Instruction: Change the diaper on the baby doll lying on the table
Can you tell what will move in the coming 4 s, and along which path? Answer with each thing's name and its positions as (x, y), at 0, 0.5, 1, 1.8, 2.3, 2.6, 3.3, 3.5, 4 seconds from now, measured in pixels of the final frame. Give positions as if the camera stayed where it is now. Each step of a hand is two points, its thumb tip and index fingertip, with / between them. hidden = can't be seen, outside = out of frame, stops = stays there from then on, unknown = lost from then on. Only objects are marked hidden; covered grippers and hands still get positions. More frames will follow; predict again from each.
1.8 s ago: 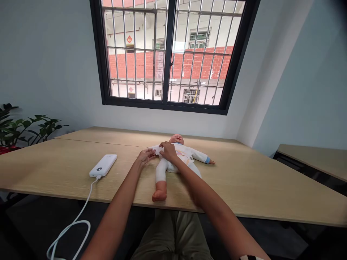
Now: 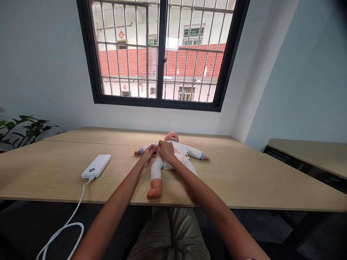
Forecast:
left hand: (157, 147)/(157, 148) (162, 154)/(163, 151) (162, 155)/(164, 152) (168, 155)/(171, 152) (171, 156)/(174, 155) (172, 157)/(175, 155) (170, 158)/(172, 154) stops
right hand: (158, 146)/(159, 147) (169, 146)/(168, 146) (173, 149)/(173, 150) (176, 149)/(178, 146) (187, 149)/(189, 149) (181, 153)/(180, 152) stops

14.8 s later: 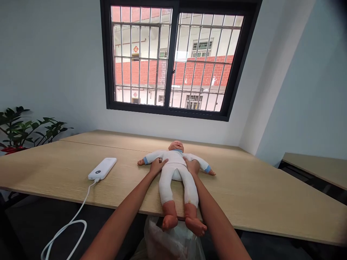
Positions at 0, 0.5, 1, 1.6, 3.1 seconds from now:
right hand: (185, 157)/(190, 163) (191, 160)/(193, 166) (187, 165)/(184, 162) (188, 166)/(187, 163) (189, 229)/(176, 203)

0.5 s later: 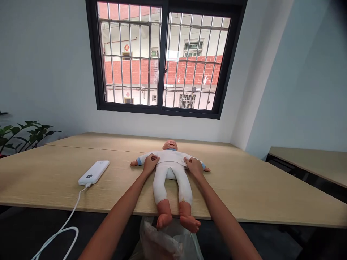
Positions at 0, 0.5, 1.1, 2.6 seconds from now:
left hand: (160, 158)/(157, 159) (161, 164)/(162, 160) (160, 160)/(159, 162) (165, 229)/(172, 203)
right hand: (185, 158)/(186, 164) (181, 164)/(178, 161) (182, 164)/(181, 162) (183, 226)/(170, 201)

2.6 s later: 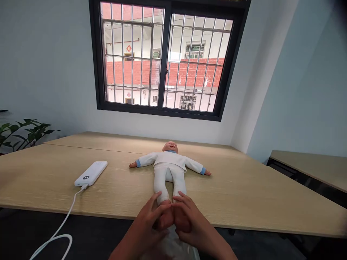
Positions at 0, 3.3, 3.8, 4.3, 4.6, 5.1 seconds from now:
white diaper with orange print: (173, 247) (226, 230) (171, 194) (172, 182) (170, 190) (170, 190)
left hand: (163, 235)/(171, 208) (167, 159)/(176, 165) (180, 133)/(187, 138) (167, 179)/(175, 186) (165, 194)/(170, 195) (147, 193)/(143, 176)
right hand: (182, 233)/(169, 206) (224, 203)/(220, 204) (175, 175)/(175, 174) (183, 175)/(183, 176) (183, 190)/(180, 187) (191, 196)/(184, 193)

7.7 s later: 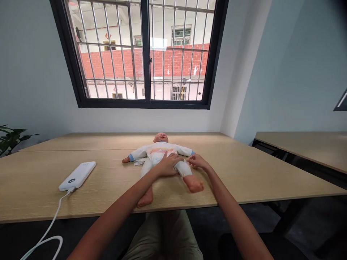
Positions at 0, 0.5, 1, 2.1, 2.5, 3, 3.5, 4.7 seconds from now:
left hand: (179, 172)/(185, 163) (172, 151)/(171, 147) unknown
right hand: (185, 161)/(189, 162) (182, 167)/(178, 162) (180, 158)/(180, 159) (179, 160)/(179, 160) (180, 158)/(181, 159) (184, 156)/(184, 156) (185, 153)/(184, 154) (170, 152)/(170, 153)

